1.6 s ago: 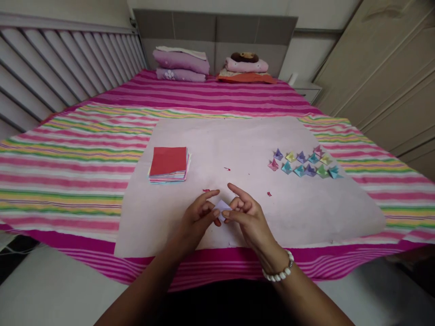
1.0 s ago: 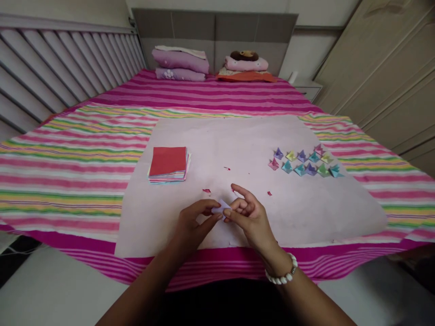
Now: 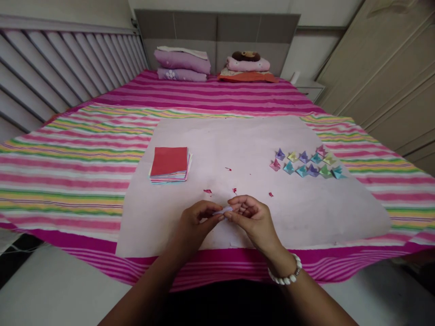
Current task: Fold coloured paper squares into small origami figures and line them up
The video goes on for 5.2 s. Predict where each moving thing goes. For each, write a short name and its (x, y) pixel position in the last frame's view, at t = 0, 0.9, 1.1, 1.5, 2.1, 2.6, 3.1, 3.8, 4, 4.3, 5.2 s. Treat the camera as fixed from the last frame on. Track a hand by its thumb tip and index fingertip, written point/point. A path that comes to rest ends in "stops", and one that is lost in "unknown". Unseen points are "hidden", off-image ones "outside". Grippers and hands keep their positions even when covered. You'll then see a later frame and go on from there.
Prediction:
lavender origami figure: (224, 211) (223, 215) (223, 212) (223, 210) (227, 200) (226, 203) (226, 203) (225, 197) (224, 194) stops
left hand: (224, 215)/(223, 212) (223, 216)/(223, 217) (221, 212)/(221, 218) (223, 210)/(216, 217) (220, 206)/(219, 200) (221, 203)/(220, 199) (224, 204)/(225, 200) (221, 196)/(222, 196) (219, 193)/(220, 194) (219, 192)/(219, 192) (217, 196)/(223, 191)
right hand: (225, 213)/(229, 203) (224, 212)/(227, 219) (224, 210)/(226, 215) (224, 211)/(230, 214) (230, 199)/(237, 204) (233, 197)/(231, 197) (228, 204)/(227, 199) (229, 194)/(229, 197) stops

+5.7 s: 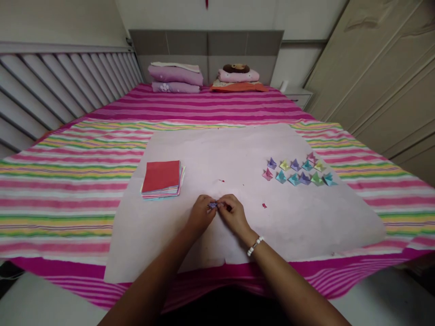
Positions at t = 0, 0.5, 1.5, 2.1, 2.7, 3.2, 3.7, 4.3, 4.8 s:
lavender origami figure: (213, 205) (213, 205) (216, 206) (219, 205) (216, 205) (217, 207) (225, 203) (312, 150) (301, 153)
left hand: (213, 207)/(217, 203) (210, 207)/(214, 204) (211, 206)/(215, 206) (214, 206)/(215, 206) (215, 204)/(217, 206) (214, 205)/(216, 210) (221, 205)/(225, 198) (203, 209)/(208, 206) (204, 210)/(208, 208)
right hand: (220, 204)/(216, 203) (219, 205)/(216, 205) (219, 207)/(215, 206) (223, 209)/(217, 205) (222, 209)/(214, 204) (227, 209)/(222, 212) (233, 206)/(232, 210) (313, 151)/(310, 153) (308, 156)/(302, 155)

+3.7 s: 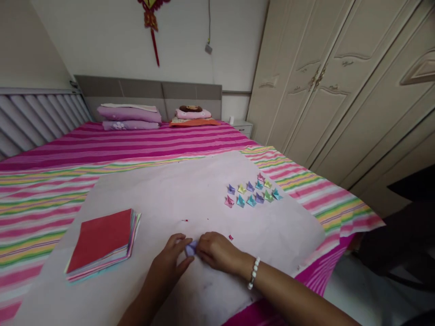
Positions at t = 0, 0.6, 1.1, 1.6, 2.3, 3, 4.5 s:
lavender origami figure: (191, 249) (260, 173) (254, 176) (253, 180) stops
red paper square: (101, 239) (101, 239) (101, 239) (101, 239) (101, 239) (101, 239) (129, 225)
left hand: (187, 253)/(192, 242) (167, 265)/(173, 259) (169, 266)/(174, 261) (162, 260)/(168, 255) (112, 251)/(114, 238) (121, 253)/(117, 240) (115, 256)/(88, 245)
right hand: (200, 250)/(199, 256) (261, 174)/(259, 175) (259, 178)/(255, 177) (250, 175)/(249, 173) (137, 242)/(133, 237) (128, 242)/(129, 235) (152, 216)/(156, 217)

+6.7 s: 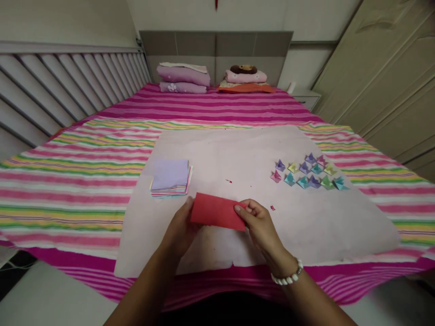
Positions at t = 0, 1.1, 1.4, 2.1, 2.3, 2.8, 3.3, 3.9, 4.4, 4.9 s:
red paper square: (218, 212) (208, 208) (210, 204) (209, 204) (211, 204) (218, 219) (219, 225) (212, 218) (215, 216) (208, 208)
left hand: (194, 196)/(208, 199) (217, 211)/(218, 207) (218, 214)/(224, 209) (217, 213)/(215, 213) (207, 203)/(210, 207) (215, 211)/(221, 210) (216, 211)/(222, 214) (209, 214)/(211, 211) (195, 198)/(208, 201) (214, 209)/(216, 205)
right hand: (236, 205)/(239, 210) (230, 224)/(225, 221) (227, 216)/(226, 218) (223, 216)/(228, 214) (224, 215)/(229, 210) (224, 214)/(225, 208) (224, 213)/(226, 208) (236, 206)/(231, 198) (237, 219)/(233, 218) (229, 226)/(217, 224)

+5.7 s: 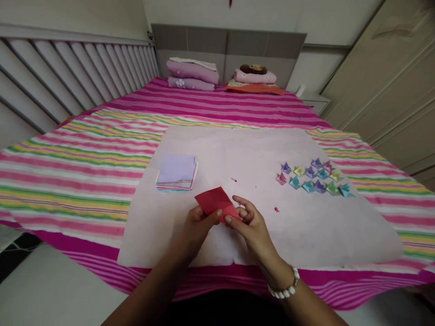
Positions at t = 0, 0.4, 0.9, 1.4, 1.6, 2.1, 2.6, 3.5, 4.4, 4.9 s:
red paper square: (217, 205) (222, 210) (228, 212) (227, 217) (228, 222) (231, 217) (231, 214) (237, 210) (237, 216) (237, 216)
left hand: (223, 210)/(223, 214) (221, 208)/(217, 206) (221, 216)/(217, 203) (221, 215)/(222, 204) (221, 214)/(221, 212) (224, 213)/(222, 212) (222, 212)/(219, 221) (233, 210)/(228, 211) (230, 208)/(230, 213) (229, 207)/(229, 215)
right hand: (227, 215)/(231, 202) (226, 215)/(227, 215) (239, 205)/(241, 189) (238, 207)/(234, 196) (232, 210)/(231, 199) (227, 210)/(232, 209) (238, 200)/(234, 210) (235, 207)/(235, 204) (238, 202)/(236, 205) (239, 202)/(238, 208)

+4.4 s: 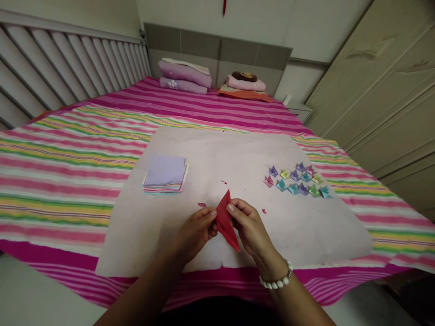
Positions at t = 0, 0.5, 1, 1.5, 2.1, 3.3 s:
red paper square: (226, 219) (225, 219) (226, 217) (223, 214) (217, 219) (216, 207)
left hand: (219, 211)/(219, 216) (218, 210)/(217, 218) (220, 211)/(217, 216) (220, 209)/(219, 210) (215, 223)/(218, 214) (215, 212)/(213, 214)
right hand: (227, 205)/(225, 208) (228, 205)/(226, 211) (226, 218)/(222, 205) (224, 220)/(219, 215) (221, 214)/(216, 215) (219, 220)/(219, 210)

